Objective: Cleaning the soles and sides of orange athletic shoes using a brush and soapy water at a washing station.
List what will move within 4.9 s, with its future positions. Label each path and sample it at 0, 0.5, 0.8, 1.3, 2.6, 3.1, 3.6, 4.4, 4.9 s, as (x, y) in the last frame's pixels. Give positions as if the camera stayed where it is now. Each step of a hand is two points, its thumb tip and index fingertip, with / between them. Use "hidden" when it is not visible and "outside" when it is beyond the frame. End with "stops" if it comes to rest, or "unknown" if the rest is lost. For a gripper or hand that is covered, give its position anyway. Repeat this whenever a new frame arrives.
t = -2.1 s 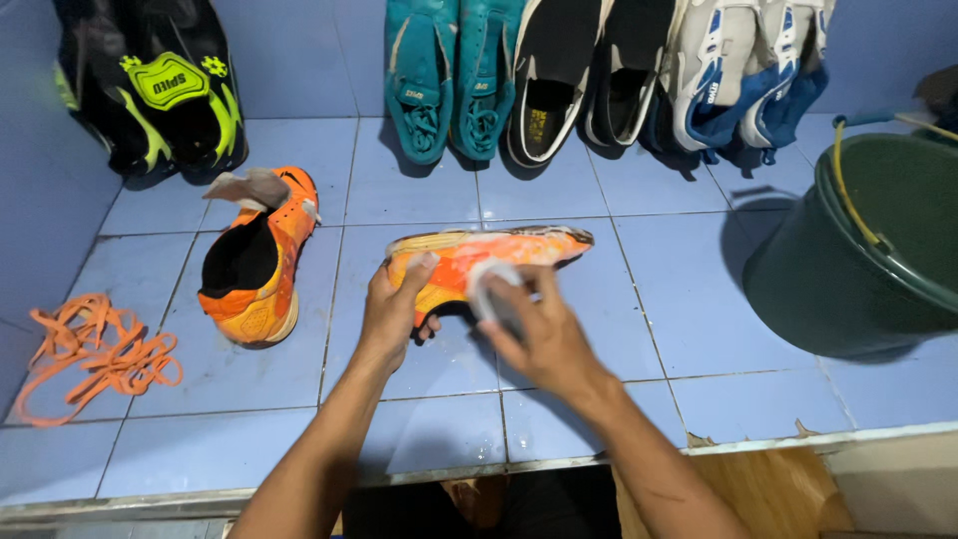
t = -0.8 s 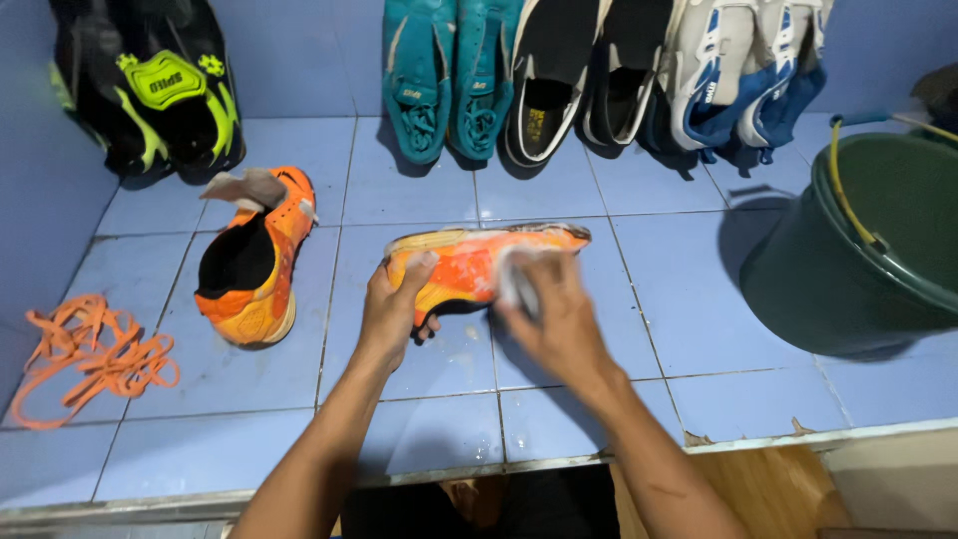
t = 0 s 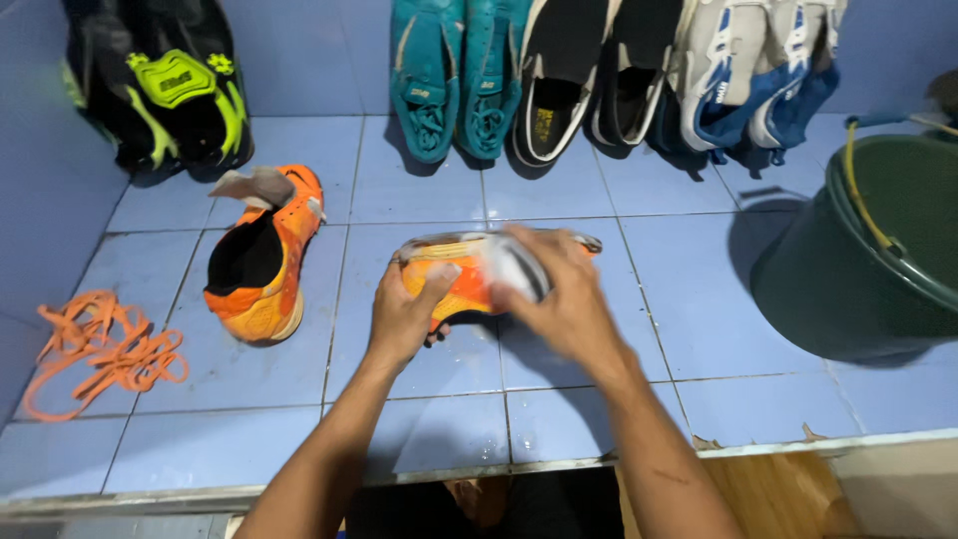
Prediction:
white scrub brush: (516, 269) (506, 268) (511, 275) (513, 295) (517, 260) (514, 262) (535, 265) (582, 249) (538, 278)
left hand: (456, 269)/(436, 265) (461, 270)/(438, 267) (458, 266)/(438, 266) (452, 261)/(440, 268) (465, 271)/(438, 262) (467, 270)/(439, 261) (455, 263)/(435, 266) (446, 256)/(435, 264) (440, 250)/(435, 263)
right hand: (496, 295)/(505, 229) (484, 290)/(502, 224) (489, 292)/(503, 231) (503, 315)/(507, 264) (495, 281)/(513, 217) (491, 285)/(510, 219) (517, 291)/(531, 231) (569, 265)/(591, 209) (521, 299)/(530, 245)

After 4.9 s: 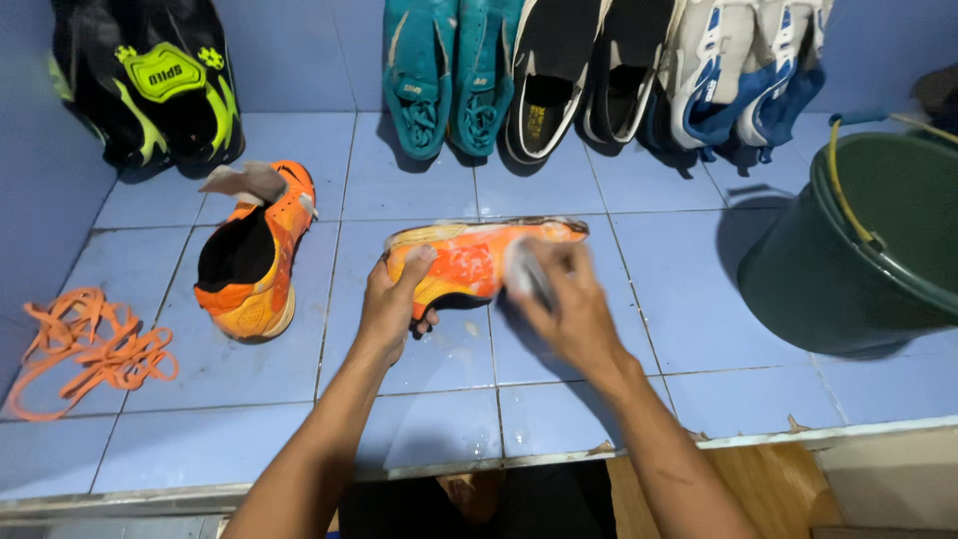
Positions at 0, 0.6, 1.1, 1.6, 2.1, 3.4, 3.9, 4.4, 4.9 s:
orange athletic shoe: (476, 259) (475, 259) (474, 251) (485, 273) (463, 278) (469, 275) (486, 273) stops
white scrub brush: (530, 275) (561, 252) (490, 296) (547, 261) (508, 275) (514, 260) (535, 242) (561, 224) (550, 230)
left hand: (432, 246)/(428, 260) (432, 248)/(427, 262) (432, 246)/(428, 260) (468, 281)/(430, 255) (479, 317)/(441, 249) (473, 327)/(448, 251) (473, 325)/(446, 250) stops
right hand: (513, 296)/(522, 242) (545, 270)/(574, 214) (478, 325)/(480, 267) (528, 280)/(554, 218) (494, 296)/(493, 232) (503, 283)/(491, 226) (532, 260)/(522, 205) (550, 241)/(552, 190) (540, 249)/(538, 194)

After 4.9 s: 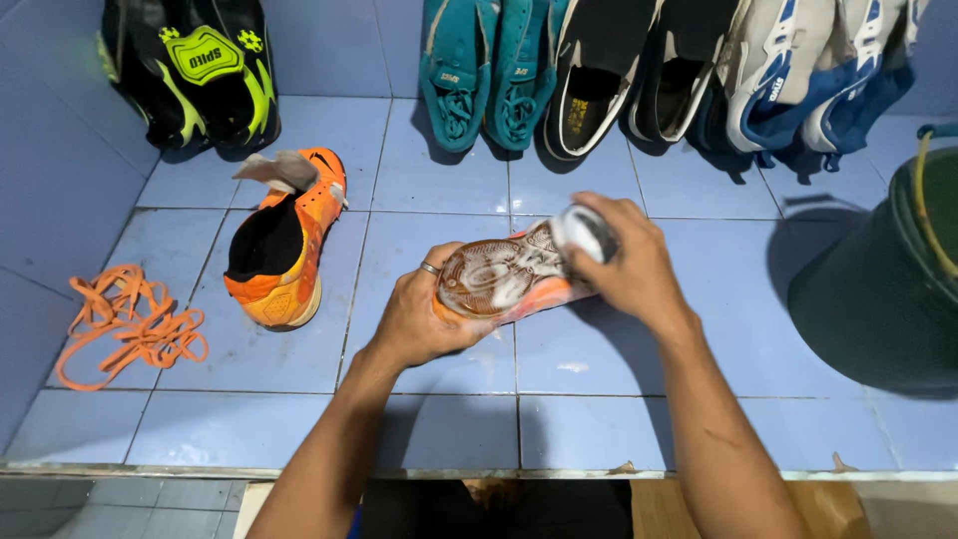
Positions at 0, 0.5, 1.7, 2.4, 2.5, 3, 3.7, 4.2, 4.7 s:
orange athletic shoe: (516, 273) (509, 277) (495, 281) (513, 276) (493, 282) (503, 288) (533, 273) (517, 281) (526, 288)
white scrub brush: (584, 237) (559, 254) (538, 262) (566, 236) (536, 264) (554, 255) (599, 270) (558, 290) (581, 290)
left hand: (493, 328)/(470, 254) (493, 328)/(470, 255) (495, 333)/(472, 254) (496, 334)/(472, 254) (495, 333)/(471, 253) (491, 340)/(485, 257) (479, 344)/(530, 310) (491, 323)/(481, 242) (507, 344)/(511, 296)
right hand: (572, 256)/(573, 197) (551, 279)/(540, 216) (523, 284)/(517, 220) (551, 254)/(559, 195) (520, 282)/(516, 220) (543, 277)/(539, 213) (581, 293)/(585, 234) (544, 320)/(532, 269) (578, 329)/(567, 272)

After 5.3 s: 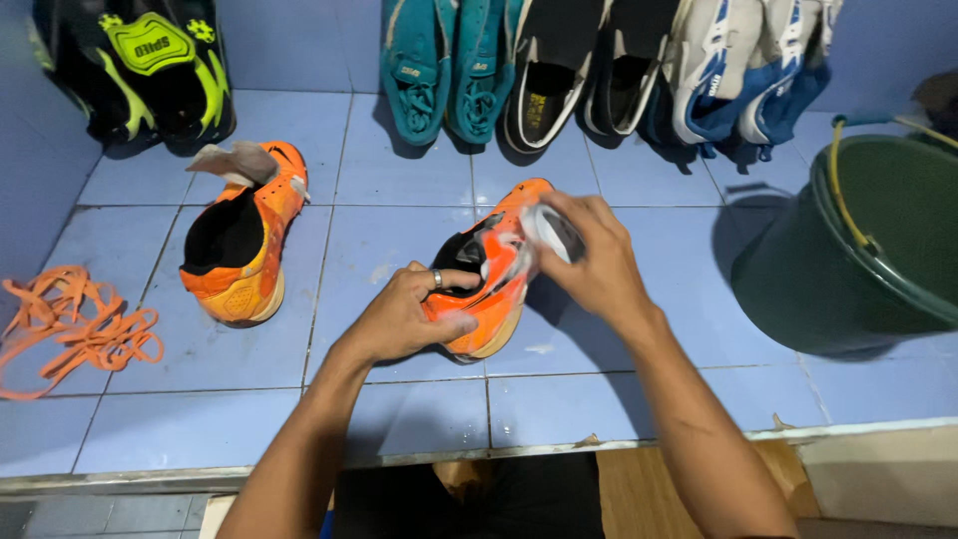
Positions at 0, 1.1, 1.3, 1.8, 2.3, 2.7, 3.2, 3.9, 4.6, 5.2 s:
white scrub brush: (551, 234) (543, 247) (513, 272) (523, 248) (535, 212) (579, 245) (534, 237) (525, 239) (534, 279) (529, 296)
left hand: (470, 331)/(477, 283) (468, 326)/(473, 277) (468, 330)/(471, 283) (470, 332)/(471, 285) (466, 329)/(467, 280) (469, 327)/(472, 280) (470, 332)/(471, 285) (471, 331)/(474, 284) (469, 327)/(474, 281) (468, 352)/(472, 282)
right hand: (533, 249)/(541, 197) (526, 271)/(527, 215) (497, 296)/(493, 239) (515, 280)/(487, 225) (533, 247)/(516, 179) (574, 287)/(568, 221) (528, 265)/(514, 207) (524, 266)/(503, 205) (522, 307)/(516, 253) (515, 325)/(502, 277)

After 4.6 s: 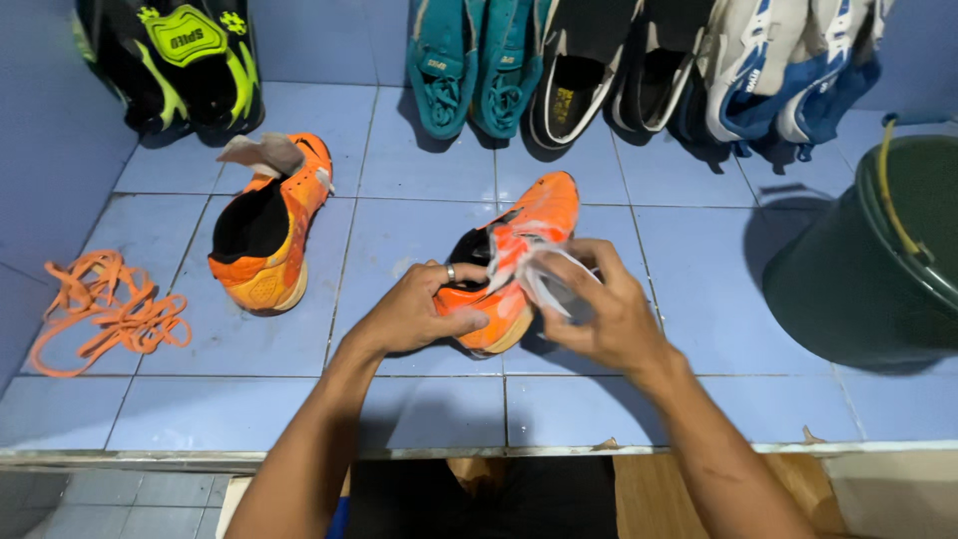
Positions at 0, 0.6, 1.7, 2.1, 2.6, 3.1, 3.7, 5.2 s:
white scrub brush: (554, 281) (549, 299) (544, 308) (558, 305) (581, 249) (565, 298) (566, 307) (517, 312)
left hand: (487, 327)/(493, 281) (486, 352)/(491, 283) (489, 351)/(491, 287) (482, 356)/(491, 292) stops
right hand: (541, 309)/(537, 255) (534, 327)/(522, 278) (534, 342)/(526, 293) (546, 334)/(540, 289) (561, 270)/(573, 218) (552, 326)/(549, 278) (558, 330)/(554, 286) (510, 344)/(499, 301)

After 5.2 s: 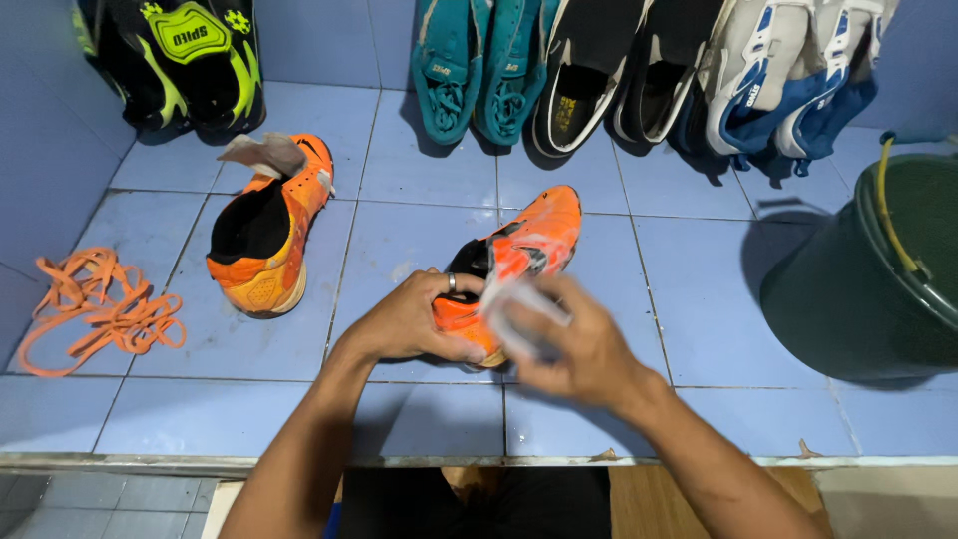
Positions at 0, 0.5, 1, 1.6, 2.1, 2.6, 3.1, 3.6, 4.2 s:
orange athletic shoe: (512, 266) (505, 274) (510, 273) (505, 277) (508, 290) (508, 298) stops
white scrub brush: (521, 319) (548, 295) (518, 362) (555, 280) (559, 259) (547, 306) (564, 263) (553, 279) (554, 248)
left hand: (484, 362)/(497, 298) (480, 361)/(495, 296) (479, 359)/(496, 296) (481, 363)/(496, 297) (480, 374)/(499, 306) (475, 408)/(507, 354) stops
right hand: (513, 351)/(503, 307) (533, 324)/(527, 274) (518, 395)/(496, 366) (537, 303)/(541, 252) (546, 285)/(533, 225) (535, 333)/(524, 268) (556, 293)/(546, 241) (544, 302)/(520, 248) (547, 277)/(538, 232)

